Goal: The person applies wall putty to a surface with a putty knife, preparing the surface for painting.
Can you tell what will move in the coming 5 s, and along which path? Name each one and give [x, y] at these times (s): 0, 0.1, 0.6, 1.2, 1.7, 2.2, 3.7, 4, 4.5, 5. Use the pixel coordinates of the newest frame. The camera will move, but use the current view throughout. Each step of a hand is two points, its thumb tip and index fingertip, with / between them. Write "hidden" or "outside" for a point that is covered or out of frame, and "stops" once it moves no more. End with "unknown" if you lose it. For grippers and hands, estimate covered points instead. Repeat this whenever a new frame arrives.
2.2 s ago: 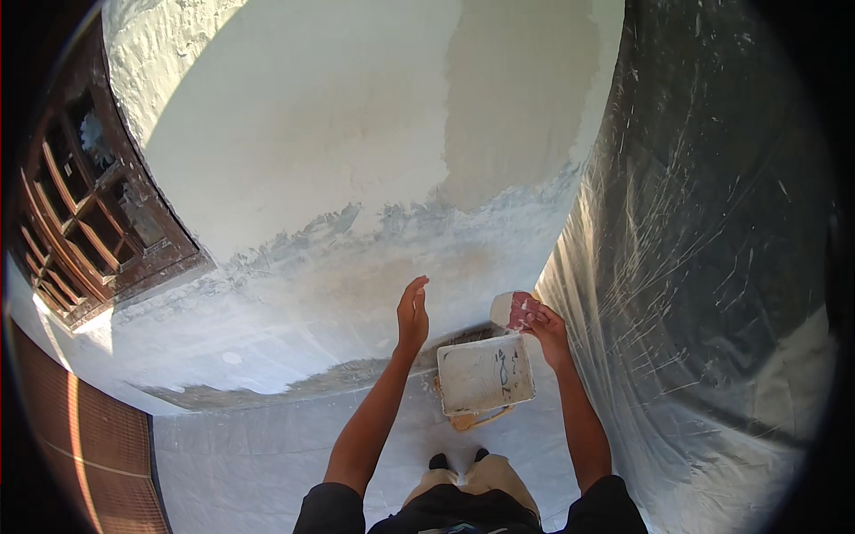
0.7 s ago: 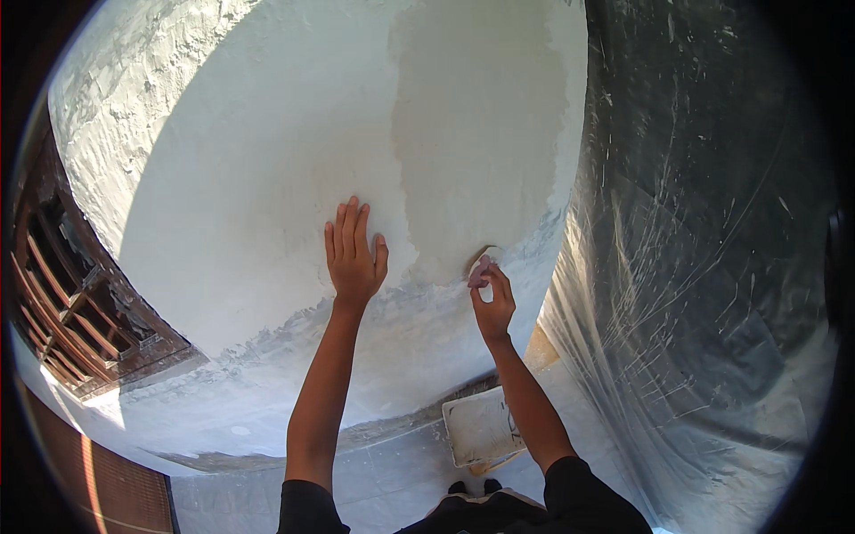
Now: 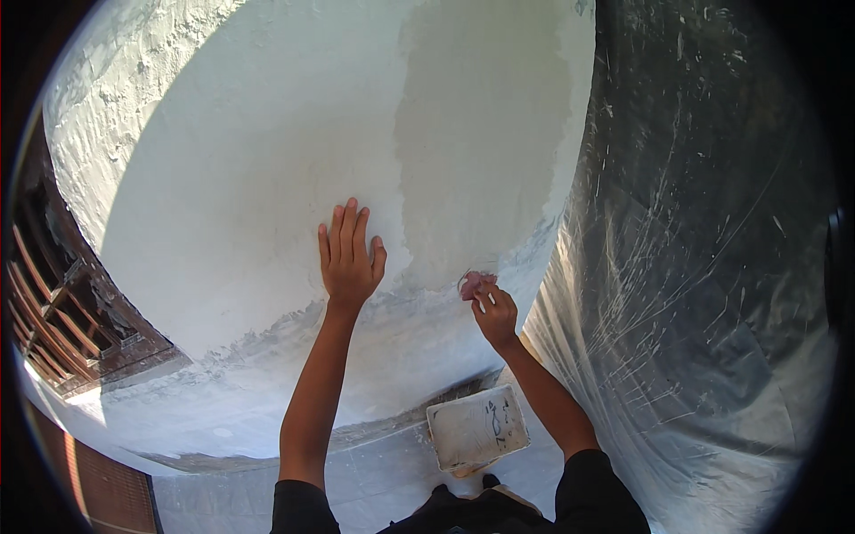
red putty scraper: [476, 284] [479, 286] [497, 288] [523, 238] [528, 244] [500, 260] [504, 256] [518, 255] [527, 250] [520, 256]
right hand: [479, 300]/[480, 293] [483, 303]/[482, 294] [509, 303]/[507, 294] [531, 246]/[535, 234] [532, 249]/[537, 239] [513, 259]/[518, 247] [521, 259]/[524, 247] [527, 260]/[530, 249] [535, 254]/[539, 244] [530, 259]/[533, 247]

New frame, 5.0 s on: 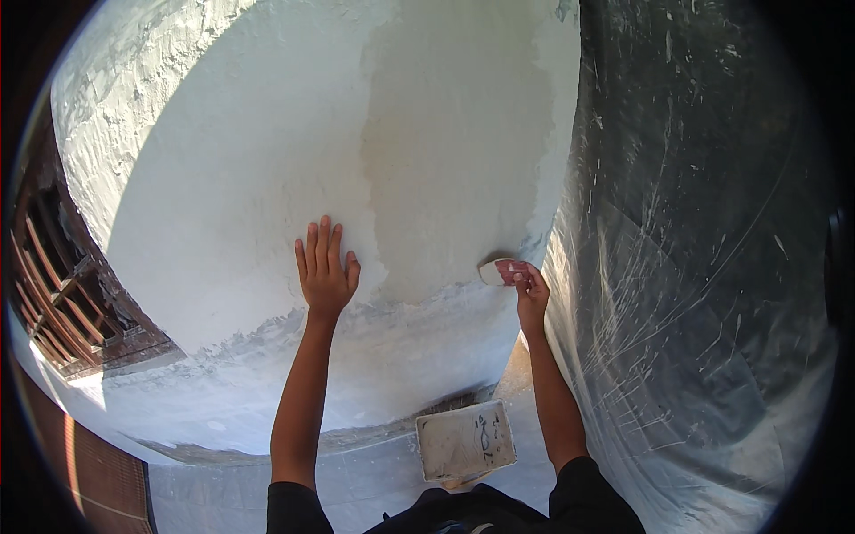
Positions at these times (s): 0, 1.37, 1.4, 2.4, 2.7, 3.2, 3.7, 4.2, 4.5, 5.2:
red putty scraper: [504, 272] [494, 263] [508, 261] [495, 277] [509, 270] [511, 265] [530, 259] [522, 256] [508, 256] [481, 266]
right hand: [513, 275]/[517, 264] [503, 270]/[508, 259] [515, 268]/[519, 258] [503, 282]/[507, 271] [515, 275]/[519, 266] [519, 274]/[524, 265] [528, 267]/[533, 260] [530, 267]/[534, 258] [515, 263]/[520, 253] [498, 270]/[502, 257]

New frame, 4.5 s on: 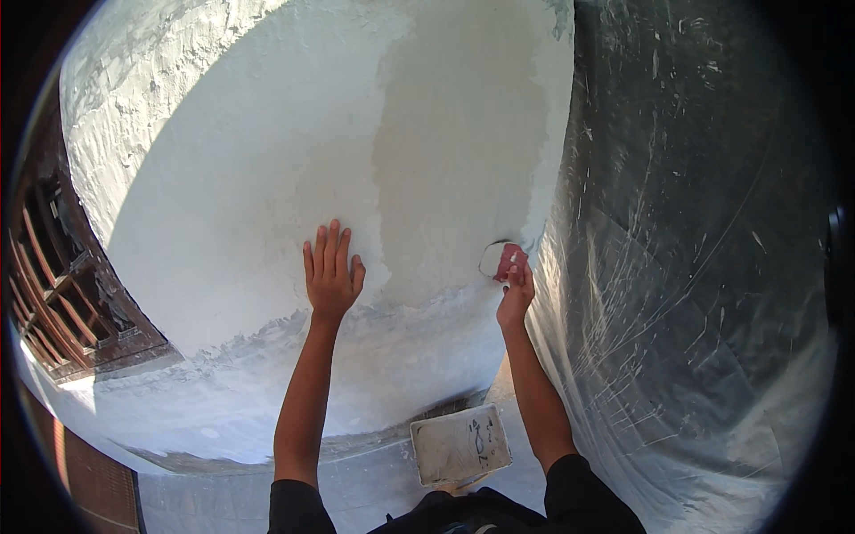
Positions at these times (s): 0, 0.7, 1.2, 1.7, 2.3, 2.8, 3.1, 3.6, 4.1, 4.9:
red putty scraper: [504, 262] [479, 272] [476, 278] [476, 280] [517, 302] [496, 384] [486, 425] [477, 461] [470, 445] [454, 466]
left hand: [351, 257]/[345, 231] [351, 258]/[345, 232] [353, 259]/[349, 233] [355, 259]/[351, 233] [363, 304]/[357, 271] [401, 400]/[395, 385] [396, 444]/[390, 433] [408, 488]/[404, 481] [416, 496]/[413, 490] [419, 493]/[416, 487]
right hand: [511, 268]/[515, 259] [495, 275]/[498, 263] [492, 281]/[497, 267] [491, 284]/[495, 272] [526, 310]/[529, 303] [507, 385]/[506, 377] [497, 423]/[496, 419] [484, 456]/[483, 452] [477, 443]/[479, 438] [462, 462]/[459, 457]

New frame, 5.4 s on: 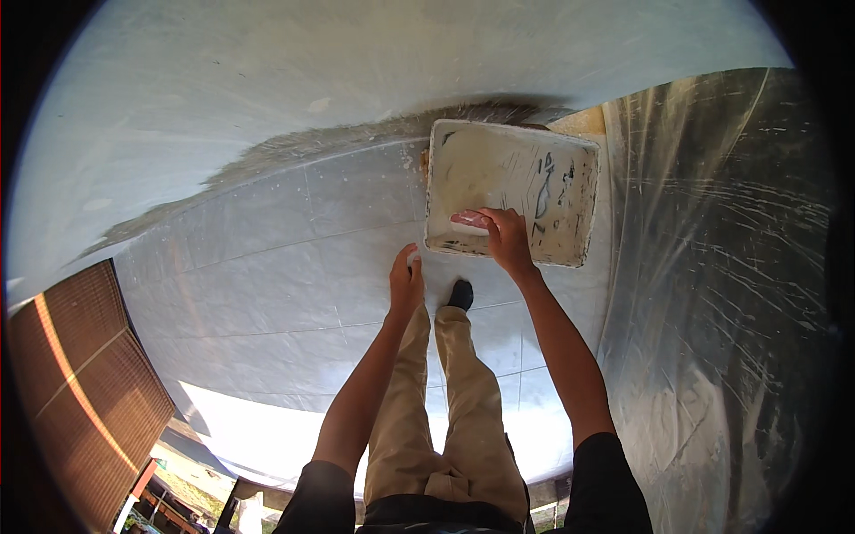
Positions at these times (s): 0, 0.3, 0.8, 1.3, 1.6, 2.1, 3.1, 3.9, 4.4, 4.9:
red putty scraper: [470, 220] [473, 215] [460, 232] [459, 231] [468, 228] [506, 232] [669, 182] hidden hidden hidden
left hand: [414, 259]/[412, 245] [413, 261]/[411, 247] [414, 260]/[412, 246] [408, 264]/[407, 251] [408, 265]/[407, 252] [415, 271]/[413, 257] [390, 53]/[395, 13] unknown
right hand: [487, 221]/[481, 212] [489, 217]/[482, 207] [476, 230]/[466, 222] [473, 225]/[464, 216] [479, 220]/[471, 213] [517, 216]/[513, 210] [681, 237]/[677, 189] unknown

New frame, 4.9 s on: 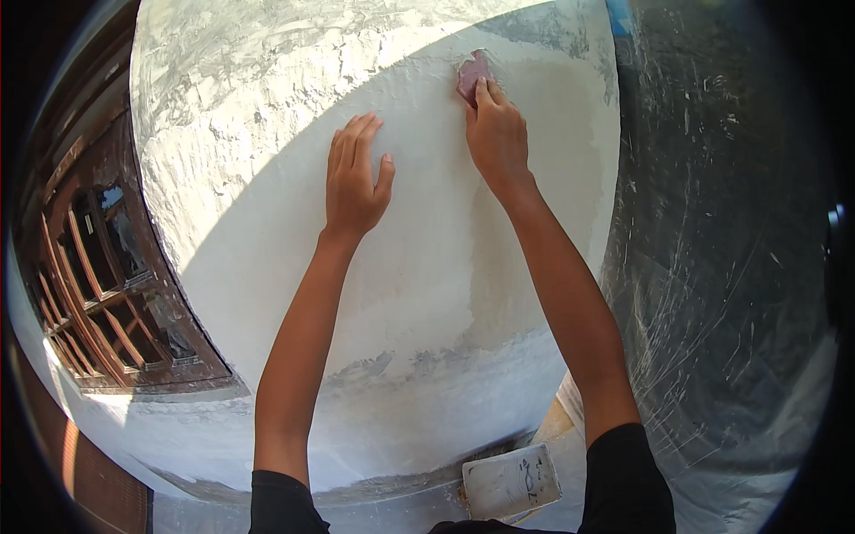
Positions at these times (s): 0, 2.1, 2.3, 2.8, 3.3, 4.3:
red putty scraper: [474, 76] [535, 58] [492, 60] [523, 62] [510, 71] [507, 62]
right hand: [471, 104]/[485, 81] [550, 57]/[557, 48] [513, 54]/[520, 39] [530, 58]/[536, 47] [537, 67]/[539, 54] [533, 59]/[539, 49]

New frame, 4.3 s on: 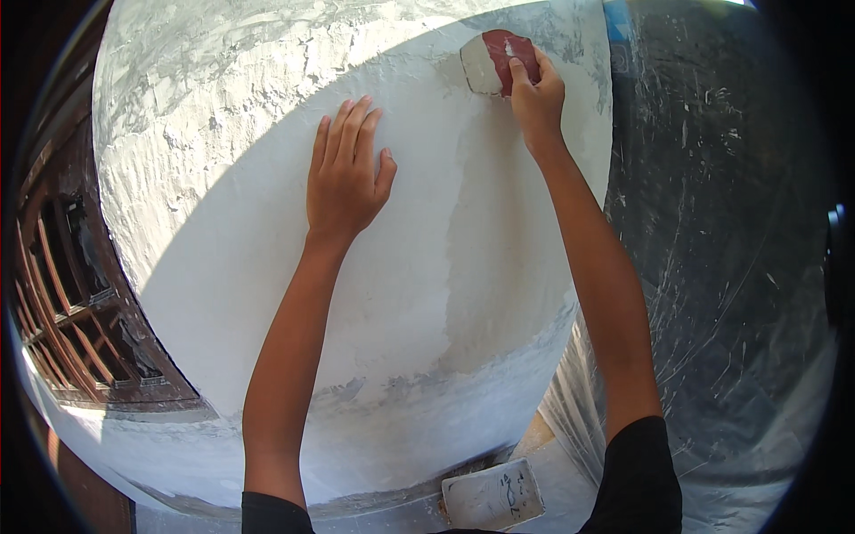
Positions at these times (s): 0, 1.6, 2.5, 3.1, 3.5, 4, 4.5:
red putty scraper: [498, 63] [535, 82] [522, 78] [496, 71] [539, 80] [511, 79] [504, 69]
left hand: [381, 149]/[382, 111] [382, 149]/[382, 111] [380, 150]/[381, 112] [381, 152]/[381, 112] [384, 156]/[385, 114] [387, 165]/[384, 117] [390, 184]/[382, 134]
right hand: [528, 61]/[534, 50] [548, 81]/[553, 71] [544, 81]/[548, 70] [520, 73]/[528, 61] [544, 79]/[554, 70] [531, 80]/[540, 68] [525, 72]/[527, 62]

